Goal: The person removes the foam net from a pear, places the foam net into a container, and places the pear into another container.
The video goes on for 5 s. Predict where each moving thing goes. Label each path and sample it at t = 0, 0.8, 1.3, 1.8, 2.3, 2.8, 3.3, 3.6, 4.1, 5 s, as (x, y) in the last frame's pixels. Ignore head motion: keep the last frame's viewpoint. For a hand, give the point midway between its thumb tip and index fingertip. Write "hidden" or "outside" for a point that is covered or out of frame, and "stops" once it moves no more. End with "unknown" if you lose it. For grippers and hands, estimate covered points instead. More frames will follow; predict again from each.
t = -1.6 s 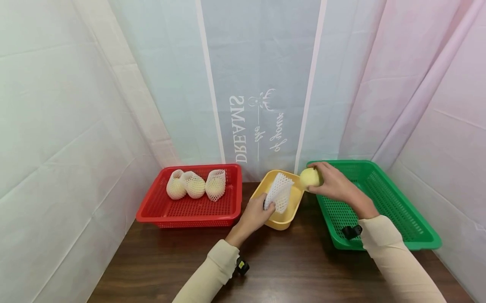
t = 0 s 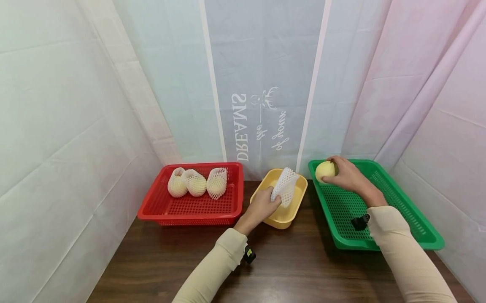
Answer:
bare yellow pear: (326, 172) (330, 175) (329, 177) (329, 178) (329, 179) (327, 179) (326, 181) stops
empty white foam net: (285, 187) (286, 190) (287, 191) (286, 191) (285, 192) (289, 195) stops
left hand: (282, 197) (283, 199) (284, 200) (283, 200) (284, 199) (287, 202) stops
right hand: (329, 169) (334, 172) (334, 175) (334, 176) (333, 177) (331, 175) (328, 179) (329, 180) stops

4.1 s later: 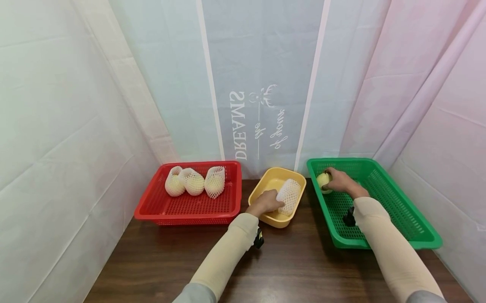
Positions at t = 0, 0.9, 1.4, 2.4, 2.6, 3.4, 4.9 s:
left hand: (285, 205) (284, 204) (286, 203) (281, 198) (281, 198) (280, 196) (274, 194)
right hand: (329, 180) (330, 182) (332, 180) (331, 173) (330, 172) (322, 173) (307, 177)

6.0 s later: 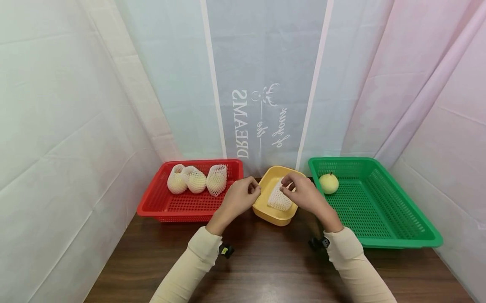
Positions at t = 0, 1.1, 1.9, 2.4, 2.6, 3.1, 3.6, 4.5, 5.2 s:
left hand: (262, 190) (252, 184) (245, 179) (238, 173) (237, 171) (234, 169) (231, 166) (224, 169) (224, 169)
right hand: (286, 188) (267, 192) (258, 190) (252, 188) (251, 188) (248, 187) (246, 186) (243, 187) (242, 186)

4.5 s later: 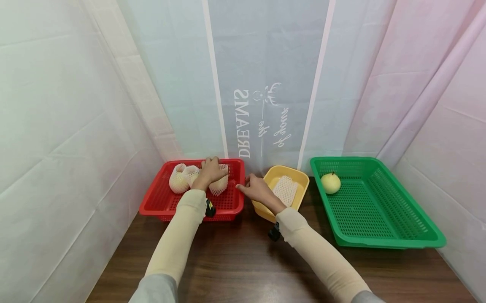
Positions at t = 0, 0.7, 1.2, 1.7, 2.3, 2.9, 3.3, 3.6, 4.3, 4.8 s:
left hand: (225, 169) (225, 169) (225, 171) (225, 176) (228, 176) stops

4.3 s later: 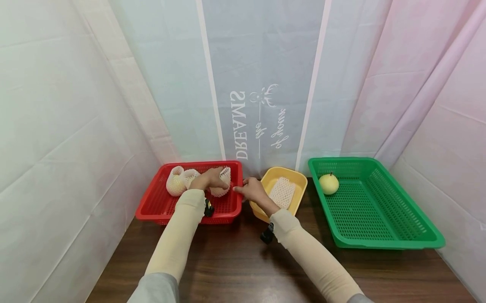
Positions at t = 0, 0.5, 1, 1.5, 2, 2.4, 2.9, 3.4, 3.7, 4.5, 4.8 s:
pear in white foam net: (220, 182) (219, 182) (222, 181) (224, 179) (226, 179) (230, 178) (235, 179) (238, 181) (240, 182) (245, 183) (245, 184)
left hand: (229, 177) (228, 178) (228, 177) (230, 175) (232, 175) (236, 176) (242, 181) (243, 182) (245, 183) (249, 185) (249, 186)
right hand: (239, 190) (239, 190) (239, 190) (240, 189) (240, 185) (240, 185) (242, 185) (245, 186) (247, 188) (255, 188) (256, 189)

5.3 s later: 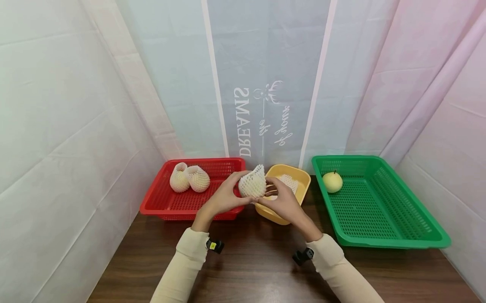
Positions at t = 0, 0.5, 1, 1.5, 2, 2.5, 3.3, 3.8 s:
pear in white foam net: (253, 184) (257, 190) (259, 197) (262, 204) (264, 209) (265, 215) (265, 225) (263, 232)
left hand: (257, 188) (262, 193) (265, 200) (267, 207) (268, 213) (270, 218) (271, 228) (270, 234)
right hand: (262, 191) (267, 196) (269, 204) (271, 211) (273, 217) (273, 222) (275, 233) (272, 238)

